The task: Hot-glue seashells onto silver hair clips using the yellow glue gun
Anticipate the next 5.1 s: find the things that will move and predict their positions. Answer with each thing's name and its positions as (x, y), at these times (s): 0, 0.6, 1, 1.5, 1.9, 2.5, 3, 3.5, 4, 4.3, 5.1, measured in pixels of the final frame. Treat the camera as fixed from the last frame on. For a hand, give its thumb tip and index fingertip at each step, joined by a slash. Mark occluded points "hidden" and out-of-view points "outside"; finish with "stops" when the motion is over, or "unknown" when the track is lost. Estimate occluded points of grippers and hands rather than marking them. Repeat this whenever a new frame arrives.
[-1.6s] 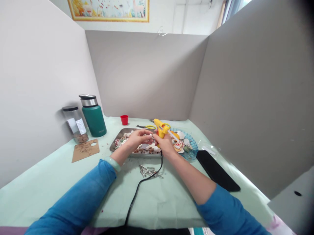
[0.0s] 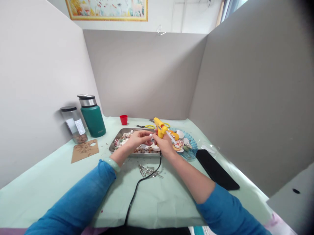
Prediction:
left hand: (154, 137)/(154, 135) (152, 135)/(153, 134) (155, 140)/(152, 140) (153, 136)/(147, 141) (153, 136)/(148, 140) (151, 141)/(152, 138) (152, 140)/(151, 139) (152, 136)/(149, 138) (153, 138)/(150, 140) (153, 137)/(150, 137) (152, 135)/(149, 135)

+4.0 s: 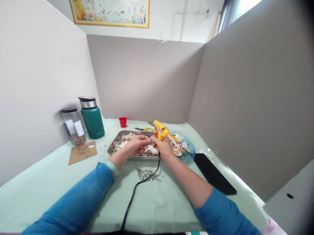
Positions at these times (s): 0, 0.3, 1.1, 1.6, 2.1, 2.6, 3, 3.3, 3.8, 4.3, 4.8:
yellow hot glue gun: (161, 131) (162, 131) (161, 132) (160, 132) (162, 131) (161, 132) (158, 132) (156, 133) stops
silver hair clip: (151, 139) (151, 138) (149, 138) (150, 137) (150, 138) (150, 138) (140, 130) (138, 129) stops
left hand: (152, 141)/(149, 143) (152, 140)/(149, 140) (151, 138)/(148, 138) (151, 138)/(149, 139) (150, 141)/(149, 143) (150, 140)/(148, 141) (144, 133)/(143, 134) (140, 131)/(140, 131) stops
right hand: (152, 137)/(154, 133) (153, 136)/(156, 133) (151, 139)/(154, 134) (151, 138)/(153, 134) (152, 137)/(155, 134) (153, 137)/(155, 133) (151, 135)/(151, 138) (149, 135)/(148, 140) (148, 138)/(146, 144) stops

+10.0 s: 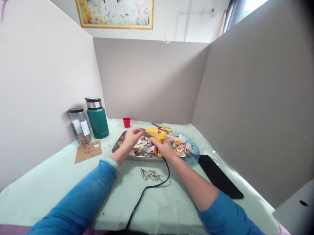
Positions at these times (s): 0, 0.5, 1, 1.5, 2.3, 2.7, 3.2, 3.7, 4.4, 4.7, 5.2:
yellow hot glue gun: (158, 135) (158, 135) (158, 135) (158, 135) (161, 134) (163, 134) (163, 133) stops
silver hair clip: (141, 129) (141, 128) (141, 128) (141, 129) (147, 132) (152, 137) (153, 139) (155, 137) stops
left hand: (144, 132)/(143, 133) (144, 131)/(143, 133) (144, 131)/(142, 133) (143, 131)/(142, 132) (150, 134)/(148, 135) (152, 138)/(151, 140) (153, 138)/(151, 139) (156, 138)/(153, 139) (156, 139)/(152, 141) (153, 139)/(151, 137) (153, 140)/(151, 139)
right hand: (151, 138)/(151, 145) (152, 138)/(151, 146) (151, 138)/(150, 147) (151, 138)/(151, 145) (154, 137)/(153, 140) (154, 138)/(154, 141) (155, 139)/(155, 138) (155, 138)/(156, 139) (155, 138)/(155, 139) (156, 137)/(158, 139) (157, 137)/(158, 138)

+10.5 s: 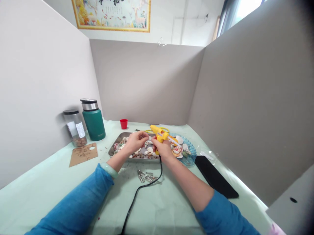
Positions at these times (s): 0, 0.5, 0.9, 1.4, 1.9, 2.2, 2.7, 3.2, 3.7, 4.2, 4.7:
small white seashell: hidden hidden (147, 136) (144, 135) (142, 134) (142, 135) (142, 136) (143, 134) (142, 133) (141, 131) (146, 135)
silver hair clip: (149, 137) (148, 138) (146, 138) (144, 137) (142, 135) (141, 136) (142, 137) (142, 135) (142, 134) (140, 132) (146, 136)
left hand: (149, 139)/(148, 139) (148, 140)/(147, 142) (149, 137)/(146, 138) (146, 137)/(143, 138) (143, 136)/(140, 134) (142, 136)/(140, 135) (142, 137)/(139, 135) (141, 135)/(141, 131) (140, 135)/(141, 132) (139, 130)/(140, 129) (147, 136)/(146, 133)

